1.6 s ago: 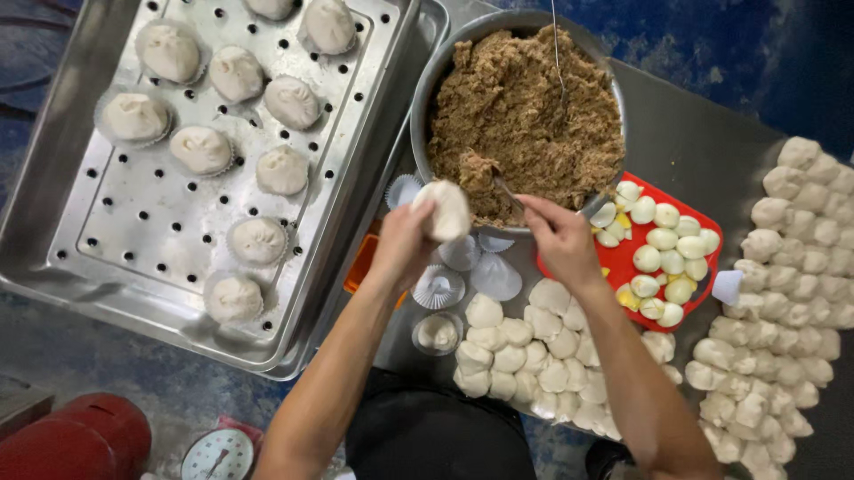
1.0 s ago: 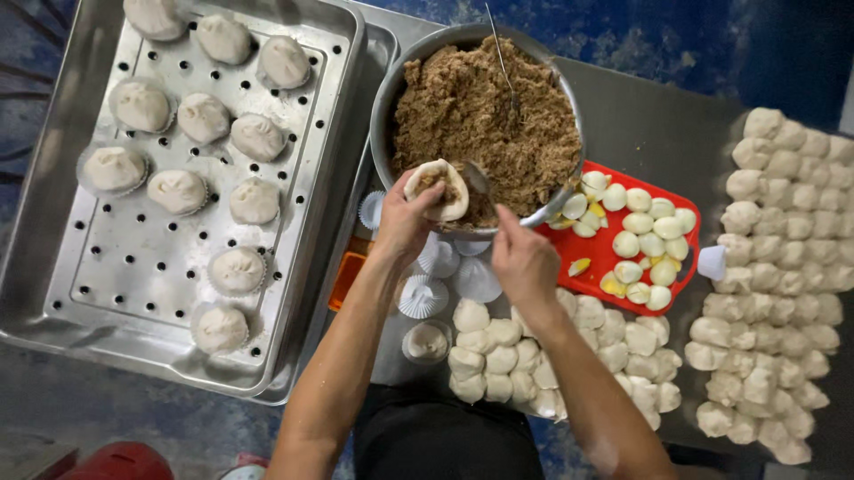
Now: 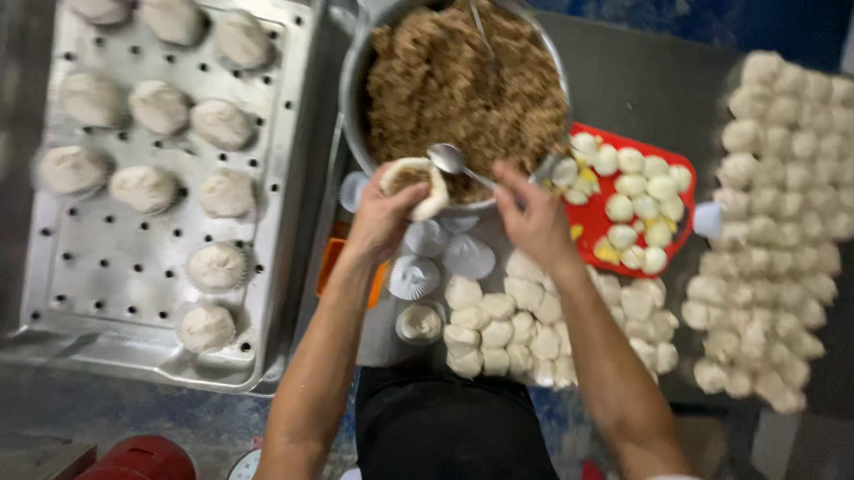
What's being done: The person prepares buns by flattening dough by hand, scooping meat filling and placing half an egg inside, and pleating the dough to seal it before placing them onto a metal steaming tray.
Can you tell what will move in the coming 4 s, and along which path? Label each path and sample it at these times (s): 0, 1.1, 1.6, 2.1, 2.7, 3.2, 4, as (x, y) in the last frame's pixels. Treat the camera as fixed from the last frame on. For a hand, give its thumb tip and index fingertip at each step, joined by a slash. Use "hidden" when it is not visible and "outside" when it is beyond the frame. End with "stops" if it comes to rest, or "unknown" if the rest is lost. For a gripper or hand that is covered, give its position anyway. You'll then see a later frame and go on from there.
dough piece / stuffed bun: (414, 187) (459, 264) (499, 258) (529, 304) (537, 317) (536, 340) (536, 318)
boiled egg piece: hidden hidden (511, 262) (527, 300) (534, 317) (538, 333) hidden
left hand: (426, 184)/(418, 160) (460, 253)/(466, 244) (511, 266)/(510, 240) (532, 311)/(539, 270) (547, 336)/(545, 288) (543, 348)/(552, 308) (523, 333)/(536, 261)
right hand: (502, 189)/(498, 170) (534, 206)/(539, 191) (522, 285)/(527, 268) (557, 306)/(563, 294) (569, 329)/(576, 307) (569, 349)/(578, 336) (545, 341)/(551, 318)

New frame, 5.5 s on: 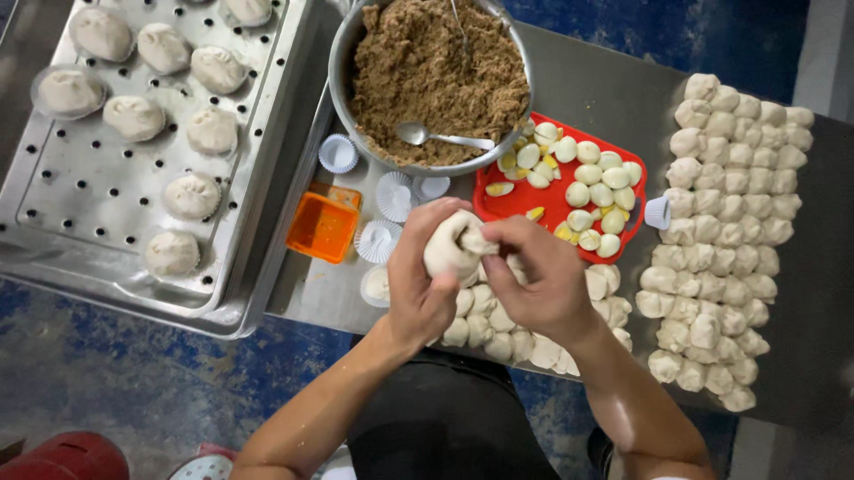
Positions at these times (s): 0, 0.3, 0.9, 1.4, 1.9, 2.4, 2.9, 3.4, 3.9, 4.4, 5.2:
dough piece / stuffed bun: (458, 245) (462, 257) (454, 244) (444, 259) (446, 272) (441, 240) (437, 215) (73, 178) (96, 170) stops
pleated bun in paper cup: (378, 285) (378, 285) (378, 285) (378, 285) (378, 285) (388, 262) (370, 285) (33, 239) (52, 230) (72, 222) (72, 222)
dough piece / stuffed bun: hidden hidden hidden hidden (419, 247) (419, 247) (419, 247) (419, 247) (416, 254) (412, 262) (392, 216)
white paper liner: (424, 211) (424, 211) (424, 211) (424, 211) (424, 211) (424, 208) (419, 210) (16, 188) hidden hidden (116, 150)
left hand: (448, 272)/(451, 207) (431, 256)/(480, 223) (429, 233)/(457, 222) (432, 249)/(442, 231) (428, 259)/(432, 238) (405, 266)/(403, 260) (383, 271)/(389, 275) (97, 248)/(88, 236) (121, 202)/(108, 178) (362, 259)/(377, 263) (328, 141)/(418, 90)
right hand: (490, 257)/(488, 231) (482, 267)/(483, 245) (467, 256)/(470, 234) (455, 271)/(457, 252) (445, 295)/(443, 254) (427, 226)/(417, 201) (422, 210)/(422, 199) (40, 206)/(8, 163) (323, 235)/(332, 218) (403, 257)/(419, 245) (348, 197)/(418, 112)

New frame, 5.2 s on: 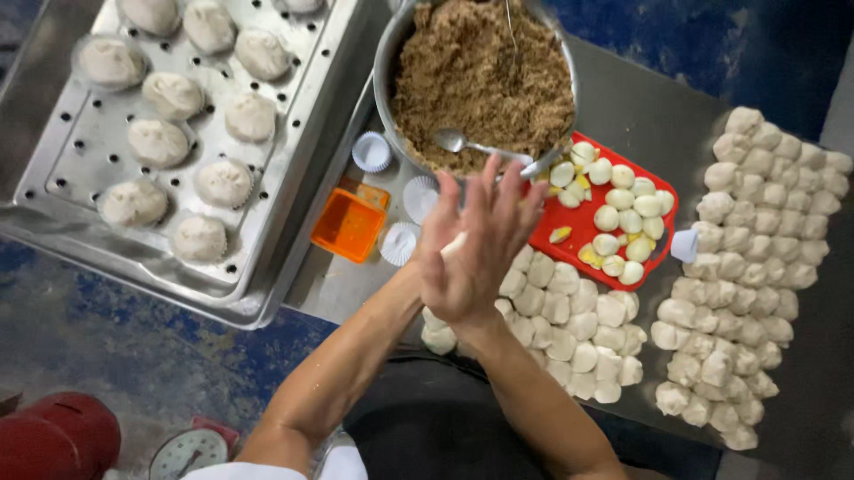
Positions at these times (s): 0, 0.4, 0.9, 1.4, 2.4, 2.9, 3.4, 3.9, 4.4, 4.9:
metal spoon: (479, 147) (479, 147) (470, 148) (478, 136) (468, 149) (478, 149) (478, 150) (481, 159) (490, 162) (490, 162)
dough piece / stuffed bun: (455, 245) (425, 268) (414, 237) (406, 215) (441, 132) (443, 149) (441, 160) (438, 166) (404, 171) (459, 216)
left hand: (408, 172)/(501, 131) (403, 177)/(449, 156) (420, 235)/(423, 228) (395, 196)/(406, 194) (417, 111)/(439, 105) (445, 135)/(447, 125) (434, 137)/(441, 131) (442, 148)/(446, 138) (417, 172)/(416, 152) (451, 193)/(468, 189)
right hand: (436, 239)/(514, 167) (451, 271)/(460, 257) (492, 159)/(498, 155) (499, 147)/(497, 140) (483, 174)/(474, 147) (494, 182)/(493, 157) (495, 190)/(493, 163) (495, 200)/(496, 174) (589, 187)/(590, 181) (563, 227)/(579, 220)

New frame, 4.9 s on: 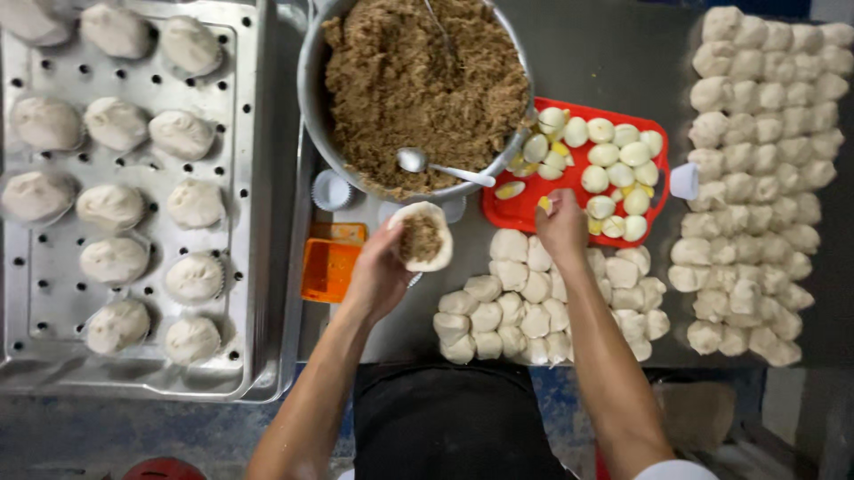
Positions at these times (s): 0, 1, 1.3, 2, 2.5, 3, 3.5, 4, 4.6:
dough piece / stuffed bun: (420, 236) (422, 258) (413, 248) (472, 304) (497, 299) (503, 305) (495, 316) (504, 345) (490, 310)
boiled egg piece: (546, 204) (423, 260) (423, 255) hidden hidden hidden hidden hidden hidden
left hand: (399, 226)/(418, 212) (422, 254)/(427, 227) (427, 257)/(412, 220) (478, 301)/(484, 273) (491, 313)/(495, 254) (488, 310)/(496, 274) (460, 353)/(471, 290) (491, 390)/(509, 310) (456, 307)/(493, 269)
right hand: (536, 206)/(551, 194) (448, 250)/(441, 233) (446, 265)/(450, 251) (494, 308)/(495, 296) (512, 316)/(521, 293) (501, 327)/(515, 289) (504, 310)/(507, 294) (522, 336)/(522, 322) (515, 307)/(517, 294)

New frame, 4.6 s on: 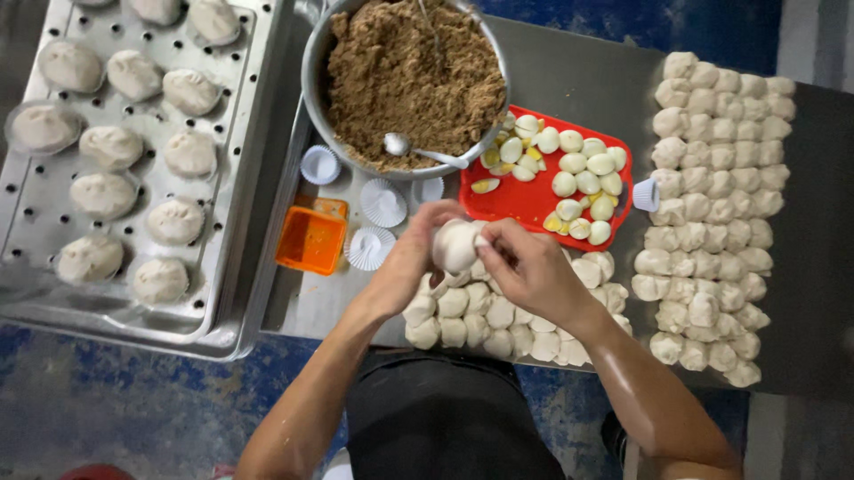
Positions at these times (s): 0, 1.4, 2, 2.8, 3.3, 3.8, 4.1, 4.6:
dough piece / stuffed bun: (458, 247) (411, 265) (379, 274) (429, 241) stops
dough piece / stuffed bun: hidden (468, 231) (468, 231) (482, 239) (440, 273) (447, 266) (421, 277) (351, 244)
white paper liner: hidden (365, 240) (363, 271) (429, 242) stops
left hand: (425, 225)/(464, 214) (368, 275)/(371, 262) (333, 260)/(374, 248) (410, 251)/(432, 257) (407, 215)/(461, 204) (407, 207)/(468, 184) (386, 202)/(433, 188) (360, 232)/(374, 233)
right hand: (482, 251)/(485, 240) (410, 279)/(407, 247) (375, 286)/(366, 257) (478, 248)/(493, 237) (440, 304)/(448, 280) (450, 264)/(499, 181) (438, 264)/(435, 232) (433, 157)/(457, 143)

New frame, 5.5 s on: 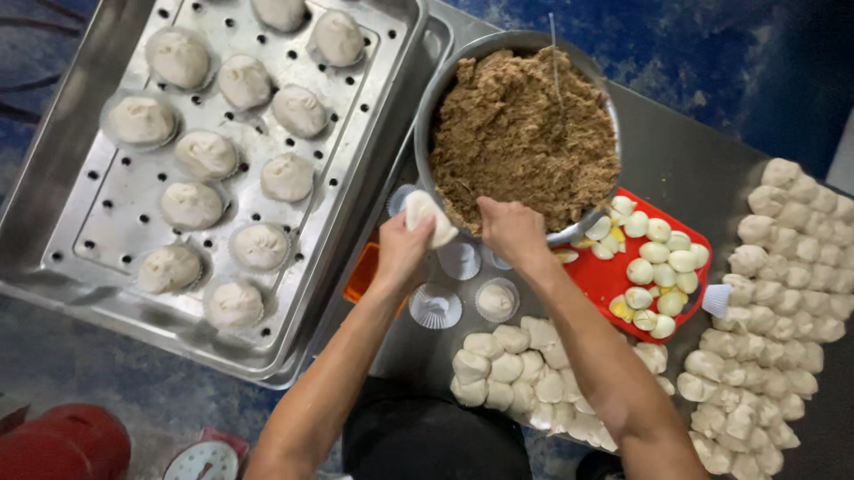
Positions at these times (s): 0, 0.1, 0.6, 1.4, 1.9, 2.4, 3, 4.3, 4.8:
metal spoon: (476, 213) (473, 192) (508, 197) (520, 211) (509, 224) (522, 218) stops
dough piece / stuffed bun: (430, 219) (431, 209) (461, 213) (481, 209) (477, 220) (485, 257) (531, 288) (569, 331) (570, 351)
boiled egg piece: (566, 256) (566, 256) (566, 256) (566, 256) (566, 256) (562, 253) (525, 282) (534, 309) (545, 323)
left hand: (432, 213)/(436, 209) (435, 211)/(439, 208) (443, 196)/(463, 195) (467, 195)/(475, 185) (456, 201)/(470, 196) (465, 239)/(480, 231) (527, 284)/(534, 268) (549, 329)/(562, 293) (553, 339)/(574, 313)
right hand: (486, 207)/(484, 206) (486, 205)/(481, 200) (527, 219)/(517, 207) (536, 261)/(537, 236) (521, 262)/(525, 239) (566, 255)/(577, 254) (538, 301)/(545, 285) (586, 339)/(604, 315) (578, 352)/(589, 319)

